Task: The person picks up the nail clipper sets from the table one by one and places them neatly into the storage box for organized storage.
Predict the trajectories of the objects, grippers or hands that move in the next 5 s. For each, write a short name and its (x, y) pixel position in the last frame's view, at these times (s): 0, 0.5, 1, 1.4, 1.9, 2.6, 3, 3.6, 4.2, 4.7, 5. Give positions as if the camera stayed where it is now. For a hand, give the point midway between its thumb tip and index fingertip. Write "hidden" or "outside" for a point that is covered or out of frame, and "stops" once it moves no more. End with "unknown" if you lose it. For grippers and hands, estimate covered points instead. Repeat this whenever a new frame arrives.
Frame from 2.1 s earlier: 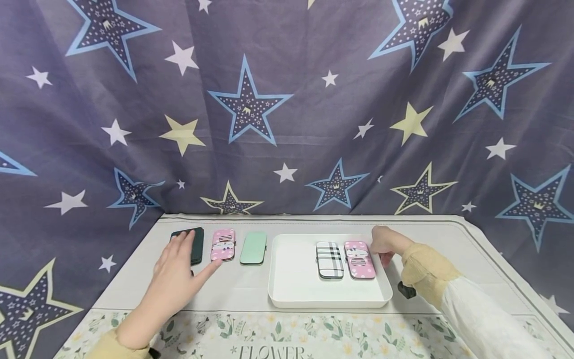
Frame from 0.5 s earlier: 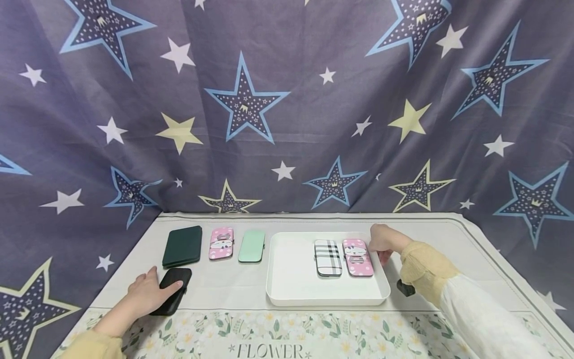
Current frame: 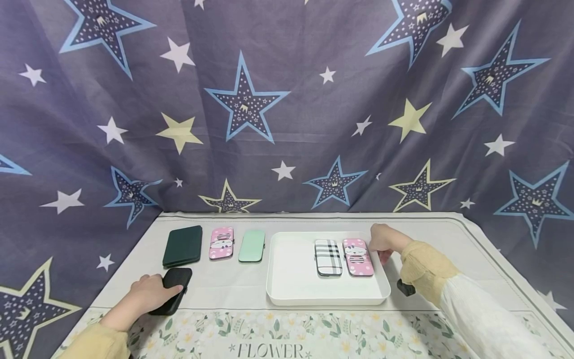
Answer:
black nail clipper case: (172, 290) (172, 290) (171, 290) (171, 290) (171, 290) (177, 277) (192, 256) (247, 226) (272, 212) (289, 217) (294, 224)
left hand: (166, 284) (166, 284) (164, 285) (160, 285) (161, 284) (165, 271) (185, 253) (238, 222) (262, 210) (278, 214) (283, 219)

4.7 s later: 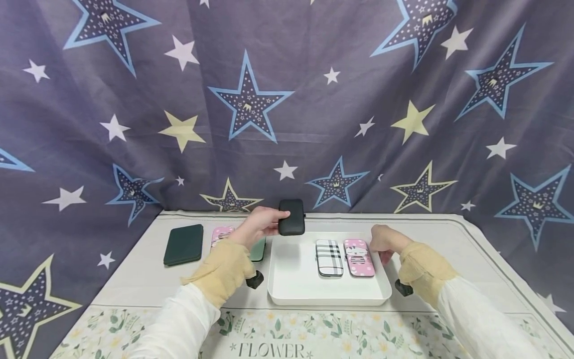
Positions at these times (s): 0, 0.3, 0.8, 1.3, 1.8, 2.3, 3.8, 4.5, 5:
black nail clipper case: (291, 216) (296, 223) (296, 235) (299, 247) (298, 252) (300, 257) stops
left hand: (280, 214) (285, 218) (285, 231) (287, 240) (286, 246) (287, 248) (285, 252) (280, 237) (258, 216)

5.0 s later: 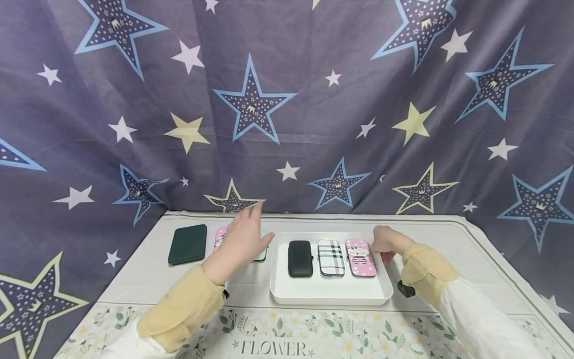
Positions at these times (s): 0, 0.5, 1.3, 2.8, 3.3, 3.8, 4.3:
mint green nail clipper case: (260, 255) (260, 255) (260, 255) (258, 244) stops
left hand: (260, 216) (242, 205) (249, 212) (252, 235) (250, 234) stops

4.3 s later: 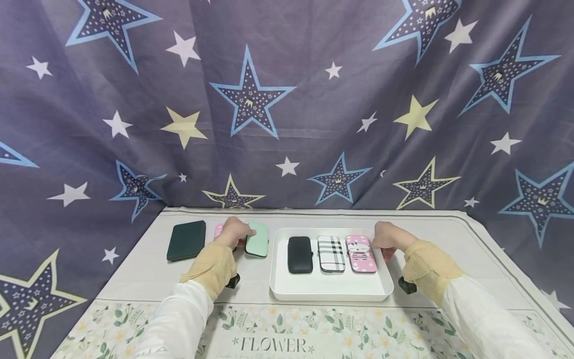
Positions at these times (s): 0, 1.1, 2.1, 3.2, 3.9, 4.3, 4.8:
mint green nail clipper case: (257, 239) (264, 225) (309, 212) (351, 238) (360, 246) stops
left hand: (245, 231) (253, 219) (297, 207) (336, 230) (344, 237) stops

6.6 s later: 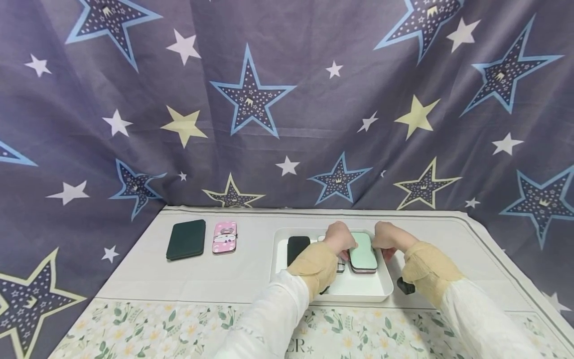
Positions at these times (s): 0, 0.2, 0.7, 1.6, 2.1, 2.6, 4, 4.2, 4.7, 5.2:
left hand: (343, 245) (342, 244) (344, 228) (294, 179) (262, 183) (245, 195) (221, 225) (220, 228) stops

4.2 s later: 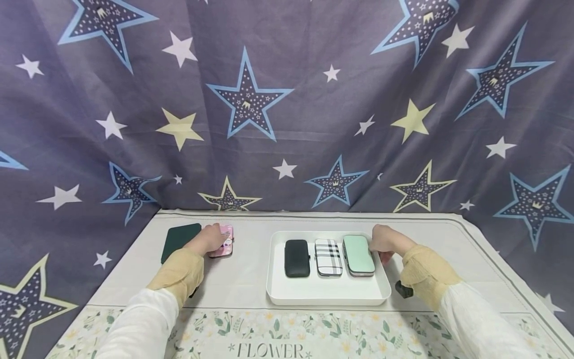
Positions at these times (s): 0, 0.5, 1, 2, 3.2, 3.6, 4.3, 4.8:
pink cartoon nail clipper case: (224, 240) (226, 240) (226, 240) (228, 241) (247, 214) (262, 209) (293, 209) (316, 217)
left hand: (216, 231) (215, 235) (214, 234) (215, 236) (238, 208) (251, 202) (280, 201) (302, 210)

